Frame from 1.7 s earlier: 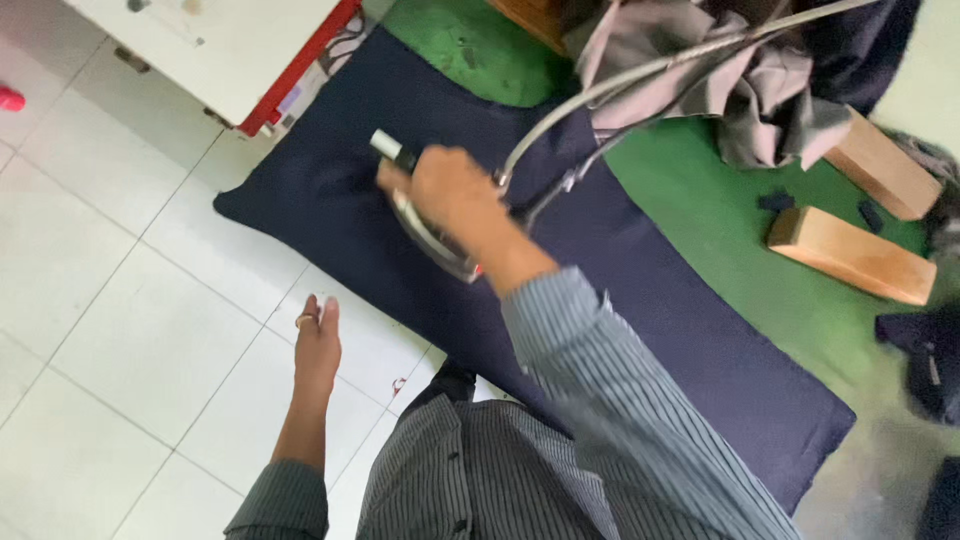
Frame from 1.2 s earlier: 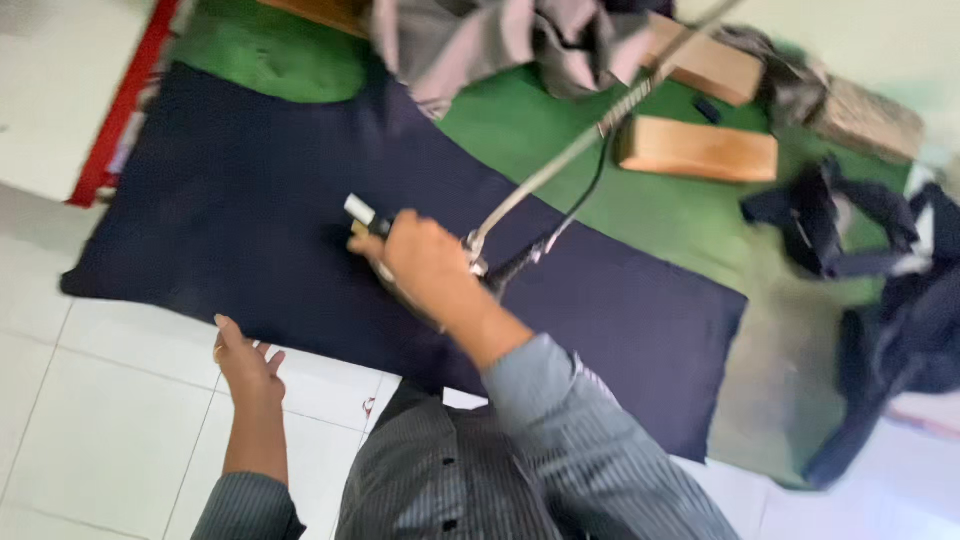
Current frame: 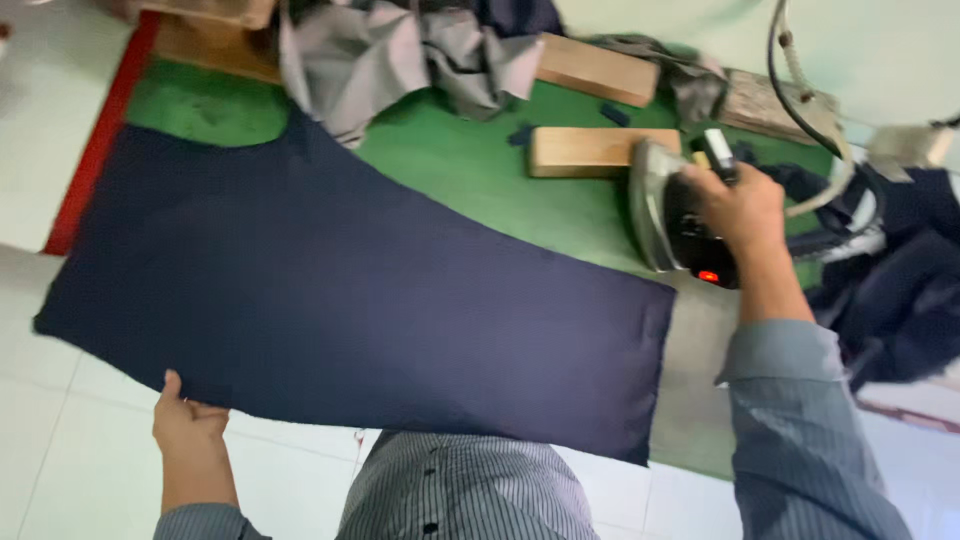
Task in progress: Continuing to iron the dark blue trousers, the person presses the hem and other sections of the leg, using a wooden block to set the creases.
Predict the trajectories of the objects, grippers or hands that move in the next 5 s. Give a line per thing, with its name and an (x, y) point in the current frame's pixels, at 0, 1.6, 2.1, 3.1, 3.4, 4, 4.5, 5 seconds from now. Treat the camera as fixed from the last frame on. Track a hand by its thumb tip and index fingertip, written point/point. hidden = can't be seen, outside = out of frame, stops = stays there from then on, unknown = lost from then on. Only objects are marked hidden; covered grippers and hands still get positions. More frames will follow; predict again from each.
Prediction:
dark blue trouser fabric panel: (353, 285) (234, 264) (398, 271) (340, 319) (373, 427) (351, 175) (450, 301) (420, 295)
left hand: (179, 372)/(184, 369) (75, 214)/(102, 256) (309, 350)/(305, 321) (119, 356)/(115, 300) (88, 367)/(94, 322) (159, 334)/(163, 301) (258, 315)/(256, 307) (258, 147)/(259, 141)
right hand: (691, 177)/(717, 201) (566, 335)/(565, 350) (584, 339)/(592, 341) (611, 353)/(617, 342) (669, 287)/(657, 289) (569, 269)/(582, 287) (607, 362)/(616, 380) (593, 381)/(604, 395)

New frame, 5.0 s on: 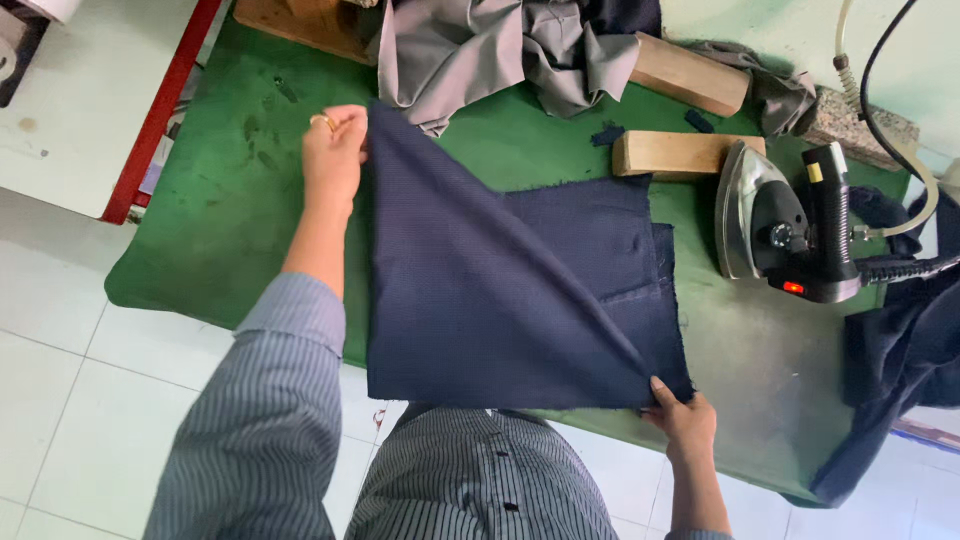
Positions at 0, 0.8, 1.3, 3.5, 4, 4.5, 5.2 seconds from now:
dark blue trouser fabric panel: (510, 293) (302, 206) (279, 241) outside outside outside hidden
dark blue trousers: (903, 348) (903, 348) (903, 348) outside (719, 373) (526, 260) (453, 263)
left hand: (365, 130)/(361, 123) outside/(10, 203) (142, 363)/(144, 355) (533, 329)/(532, 319) (647, 257)/(656, 253) (333, 212)/(318, 201) (381, 251)/(366, 189)
right hand: (655, 387)/(664, 402) (509, 133)/(514, 122) (465, 216)/(471, 225) outside (471, 407)/(449, 374) (595, 417)/(559, 389) (561, 361)/(562, 313)

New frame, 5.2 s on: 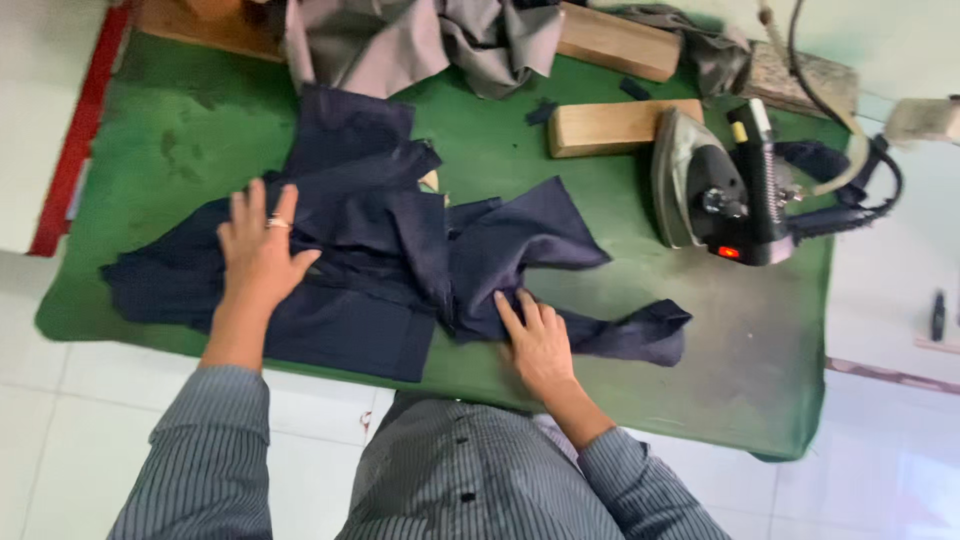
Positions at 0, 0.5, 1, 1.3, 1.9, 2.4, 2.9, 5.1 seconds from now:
dark blue trousers: (390, 262) (291, 163) (353, 173) (365, 179) (381, 223) (348, 291) (321, 280) (316, 115)
left hand: (312, 260)/(285, 198) (137, 190)/(167, 147) (207, 279)/(248, 278) (273, 258)/(276, 257) unknown
right hand: (510, 349)/(505, 302) (436, 103)/outside (430, 374)/(441, 365) (636, 381)/(644, 380) (885, 437)/(878, 420) (731, 353)/(764, 333) (674, 359)/(686, 362) (763, 216)/(768, 222)

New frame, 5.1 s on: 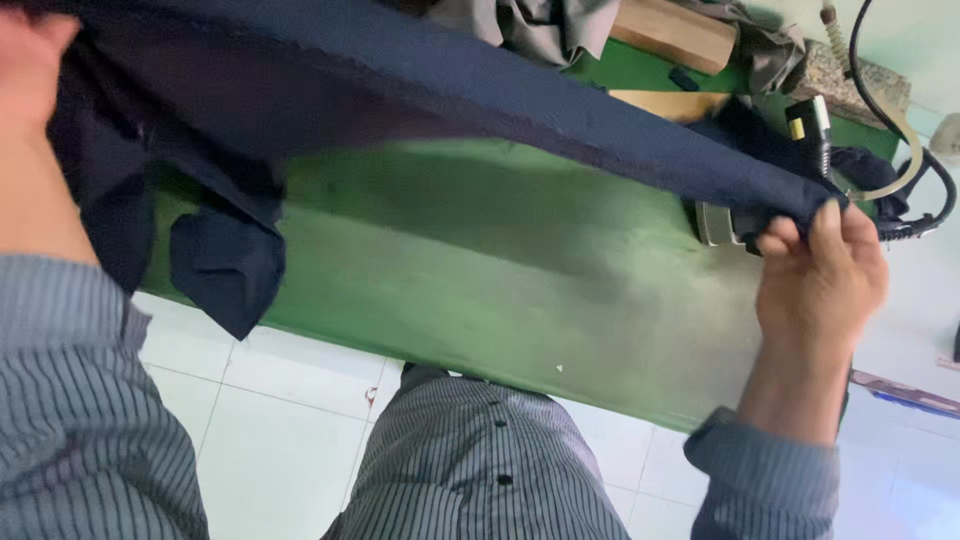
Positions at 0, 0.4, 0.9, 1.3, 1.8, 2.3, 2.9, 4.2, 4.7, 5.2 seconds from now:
steam iron: (787, 168) (787, 168) (787, 168) (787, 168) (787, 168) (787, 168) (685, 256) (434, 302) (265, 284) (258, 289)
dark blue trousers: (375, 75) (386, 176) (374, 210) (382, 204) (382, 204) (382, 204) (382, 204) (382, 204) (352, 172) (286, 175)
left hand: (130, 32)/outside (262, 211)/(262, 224) (235, 289)/(201, 286) (363, 193)/(349, 151) (347, 169)/(322, 129) (642, 386)/(659, 350) (649, 413)/(659, 389) (326, 299)/(326, 286) (169, 269)/(148, 252) (92, 322)/(65, 289)
right hand: (822, 218)/(827, 224) (695, 343)/(698, 348) (662, 376)/(684, 367) (559, 284)/(593, 251) (655, 326)/(687, 300) (765, 219)/(827, 177) (639, 243)/(679, 216) (391, 322)/(430, 279) (227, 310)/(269, 258) (225, 322)/(267, 273)

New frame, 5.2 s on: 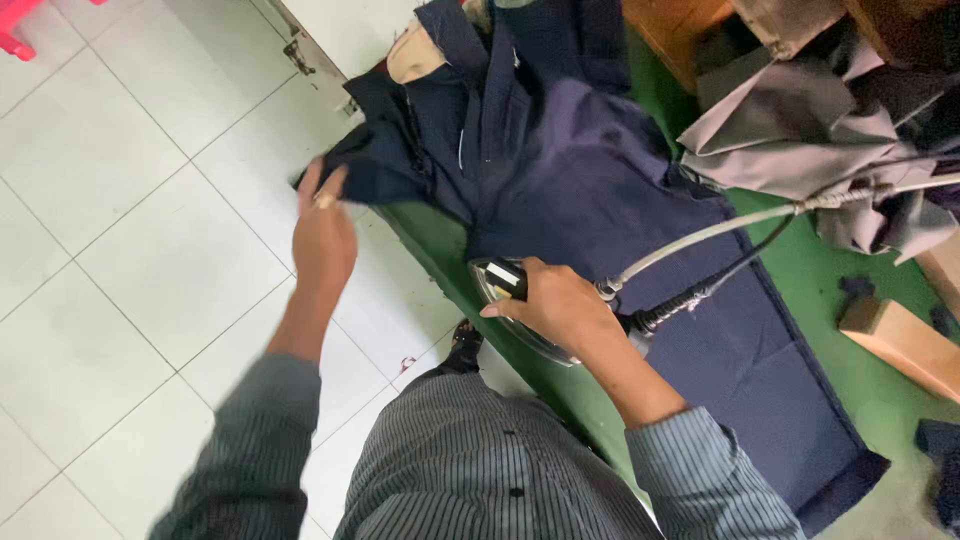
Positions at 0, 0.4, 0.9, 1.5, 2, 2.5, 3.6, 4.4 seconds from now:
steam iron: (540, 309) (488, 277) (644, 396) (808, 523) (705, 482) (801, 396) (748, 506) outside
dark blue trousers: (607, 218) (605, 255) stops
left hand: (342, 224)/(344, 187) (416, 331)/(416, 321) (463, 380)/(462, 371) (489, 393)/(488, 385) (556, 380)/(554, 369) (592, 397)/(592, 386) (691, 421)/(708, 409) (668, 448)/(674, 438)
right hand: (490, 317)/(528, 285) (435, 294)/(469, 255) (605, 407)/(632, 369) (786, 490)/(818, 492) (663, 465)/(690, 458) (803, 345)/(821, 366) (720, 472)/(743, 483) outside

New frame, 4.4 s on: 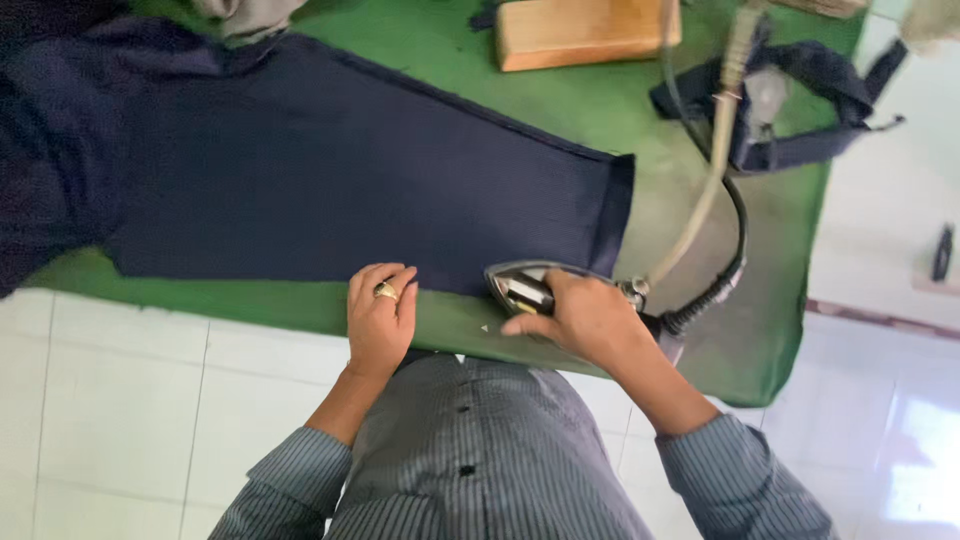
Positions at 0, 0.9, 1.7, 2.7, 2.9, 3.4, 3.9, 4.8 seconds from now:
steam iron: (567, 307) (580, 299) (518, 284) (183, 261) (135, 260) (381, 243) (605, 290) (633, 226)
left hand: (419, 293)/(420, 281) (356, 392)/(351, 428) (306, 260)/(315, 268) (86, 352)/(87, 358) (87, 373)/(86, 379) (114, 314)/(87, 327) (390, 252)/(379, 268) (505, 289)/(503, 270)
right hand: (511, 336)/(561, 304) (527, 344)/(557, 299) (463, 311)/(497, 285) (135, 279)/(148, 272) (84, 278)/(103, 278) (322, 232)/(357, 217) (585, 262)/(617, 255) (611, 153)/(638, 194)

